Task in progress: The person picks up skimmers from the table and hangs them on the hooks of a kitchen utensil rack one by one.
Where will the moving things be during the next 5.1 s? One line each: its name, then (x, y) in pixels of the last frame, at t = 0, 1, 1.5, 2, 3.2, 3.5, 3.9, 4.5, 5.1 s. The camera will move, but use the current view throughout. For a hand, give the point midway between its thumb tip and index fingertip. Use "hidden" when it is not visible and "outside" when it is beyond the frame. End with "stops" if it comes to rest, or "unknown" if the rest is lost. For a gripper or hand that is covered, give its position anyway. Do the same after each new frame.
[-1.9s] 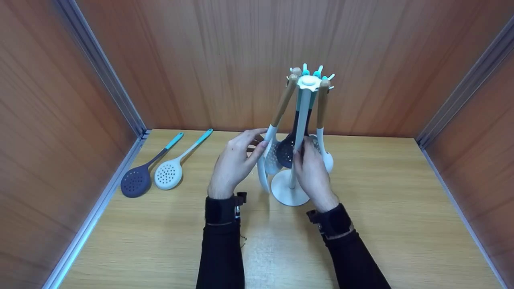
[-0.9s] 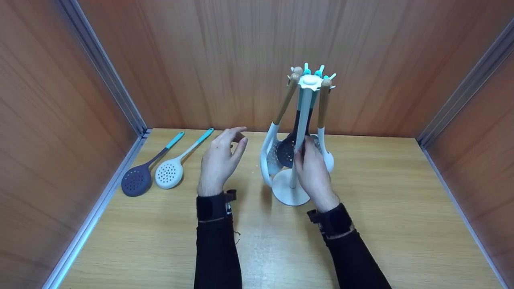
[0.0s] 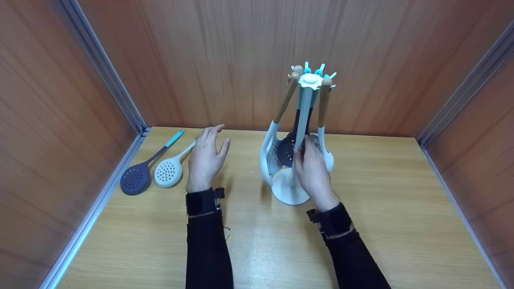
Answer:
white skimmer with turquoise handle: (179, 157) (179, 157) (179, 157) (179, 157) (180, 156) (181, 157) (188, 165) (192, 166) (197, 162)
left hand: (222, 132) (210, 138) (204, 143) (198, 150) (192, 156) (192, 155) (195, 159) (198, 165) (199, 159)

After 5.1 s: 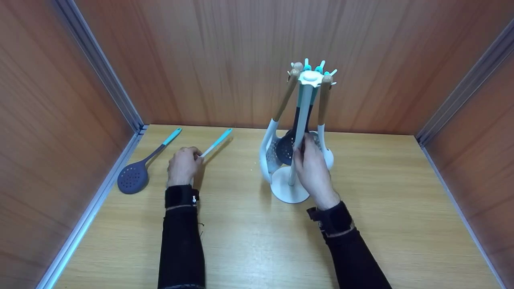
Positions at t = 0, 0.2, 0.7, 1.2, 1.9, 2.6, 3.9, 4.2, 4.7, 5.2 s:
white skimmer with turquoise handle: (195, 161) (197, 158) (199, 153) (202, 149) (204, 144) (208, 139) (217, 133) (220, 132) (227, 131) (232, 131)
left hand: (197, 157) (197, 156) (200, 150) (201, 145) (203, 140) (204, 137) (211, 135) (215, 136) (222, 136) (226, 137)

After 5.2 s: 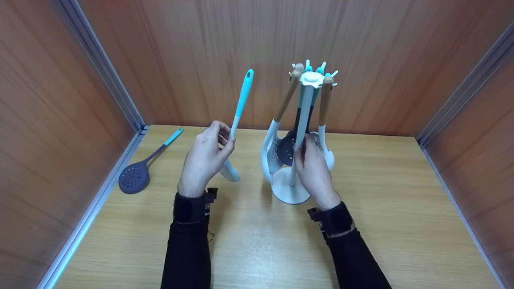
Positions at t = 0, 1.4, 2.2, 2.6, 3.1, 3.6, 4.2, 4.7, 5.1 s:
white skimmer with turquoise handle: (233, 132) (244, 129) (251, 130) (259, 131) (268, 135) (268, 137) (270, 141) (273, 142) (277, 144)
left hand: (228, 137) (242, 130) (248, 133) (255, 136) (262, 139) (264, 140) (266, 143) (269, 146) (274, 150)

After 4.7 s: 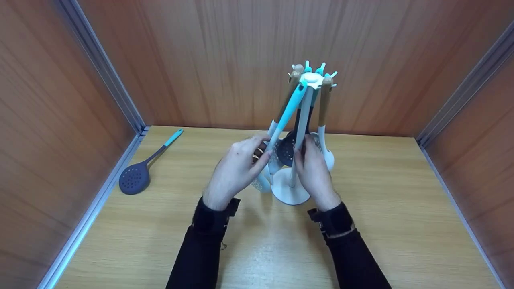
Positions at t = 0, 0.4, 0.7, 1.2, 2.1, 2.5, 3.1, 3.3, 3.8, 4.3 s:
white skimmer with turquoise handle: (272, 143) (277, 144) (282, 145) stops
left hand: (269, 147) (273, 150) (278, 153) (280, 155) (262, 144) (245, 137) (227, 133) (217, 132) (201, 136) (190, 141)
right hand: (294, 142) (293, 142) (293, 142) (293, 142) (293, 144) (296, 146) (295, 158) (296, 161) (298, 175) (295, 188)

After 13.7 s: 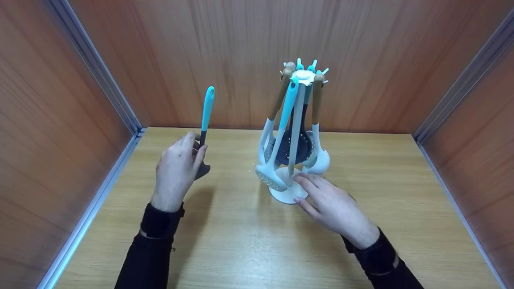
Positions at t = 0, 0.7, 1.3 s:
dark gray skimmer with turquoise handle: hidden (214, 147) (231, 153)

